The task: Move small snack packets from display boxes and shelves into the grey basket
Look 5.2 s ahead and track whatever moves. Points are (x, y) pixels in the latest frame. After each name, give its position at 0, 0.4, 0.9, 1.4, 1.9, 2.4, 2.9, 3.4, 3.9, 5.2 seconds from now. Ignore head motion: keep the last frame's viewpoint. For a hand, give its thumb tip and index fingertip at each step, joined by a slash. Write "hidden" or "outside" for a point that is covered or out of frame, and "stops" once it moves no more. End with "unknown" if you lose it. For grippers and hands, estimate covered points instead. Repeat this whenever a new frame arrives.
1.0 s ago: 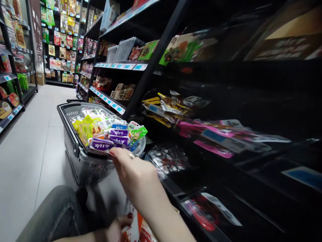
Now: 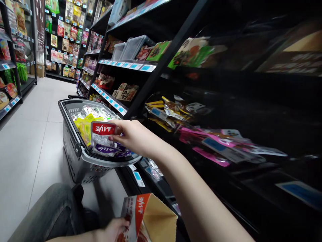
orange cardboard snack display box: (149, 220) (146, 225) (142, 236) outside outside outside outside (139, 239) (141, 239) outside
red and white snack packet: (103, 136) (144, 114) (141, 144) (137, 146) hidden hidden hidden hidden hidden hidden
red and white snack packet: hidden hidden hidden hidden (146, 236) (169, 232) outside (175, 152) (142, 146) hidden
left hand: (126, 219)/(138, 232) (126, 216)/(142, 238) (125, 217)/(143, 240) (126, 220)/outside (127, 219)/(142, 230) (128, 224)/outside (127, 221)/outside (128, 221)/outside (127, 218)/outside (127, 221)/(137, 228)
right hand: (111, 138)/(107, 135) (148, 118)/(148, 112) (148, 137)/(146, 135) (144, 142)/(138, 139) outside/(145, 241) (193, 227)/(181, 223) (223, 222)/(230, 238) (205, 148)/(198, 150) (155, 136)/(146, 137) (157, 226)/(150, 225)

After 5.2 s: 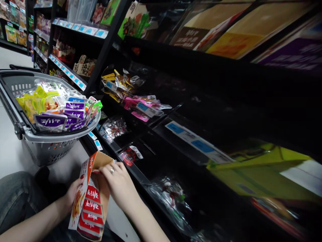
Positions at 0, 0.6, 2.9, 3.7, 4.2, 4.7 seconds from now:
orange cardboard snack display box: (92, 196) (90, 198) (87, 195) (88, 196) (90, 189) (93, 182)
red and white snack packet: (96, 179) (111, 172) (128, 183) (175, 207) (125, 183) (115, 188)
left hand: (86, 178)/(94, 179) (86, 176)/(98, 186) (85, 180)/(93, 190) (84, 181)/(92, 192) unknown
right hand: (103, 173)/(99, 174) (121, 151)/(117, 156) (144, 161)/(137, 163) (188, 171)/(176, 174) (135, 167)/(129, 161) (127, 165)/(121, 169)

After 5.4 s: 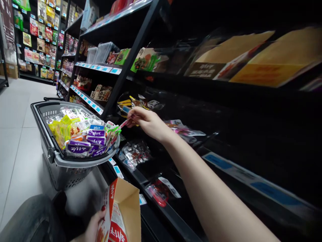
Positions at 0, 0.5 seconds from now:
red and white snack packet: (123, 125) (112, 137)
right hand: (131, 119)/(128, 120) (119, 130)/(111, 131)

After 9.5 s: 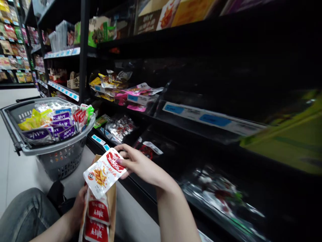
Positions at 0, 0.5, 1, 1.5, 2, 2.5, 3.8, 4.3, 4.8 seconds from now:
orange cardboard snack display box: (99, 202) (101, 186) (104, 189) (99, 198) (99, 200) (96, 195) (96, 199) (94, 200) (101, 194)
red and white snack packet: (105, 173) (94, 104) (86, 119) (84, 118) (84, 118) (84, 118) hidden hidden hidden
red and white snack packet: (99, 205) (98, 196) (100, 198) (97, 196) (95, 191) (92, 188) (138, 190) (115, 189) (110, 146)
left hand: (92, 184)/(102, 188) (88, 179)/(104, 186) (90, 182)/(105, 188) (88, 180)/(104, 190) (89, 181)/(103, 183) (89, 180)/(98, 180) (89, 182)/(102, 189) (90, 182)/(105, 189) (90, 180)/(107, 191)
right hand: (116, 159)/(114, 154) (101, 96)/(97, 97) (87, 109)/(82, 113) (90, 114)/(83, 112) (101, 207)/(98, 200) (96, 193)/(95, 192) (139, 153)/(138, 162) (116, 160)/(117, 160) (120, 133)/(121, 137)

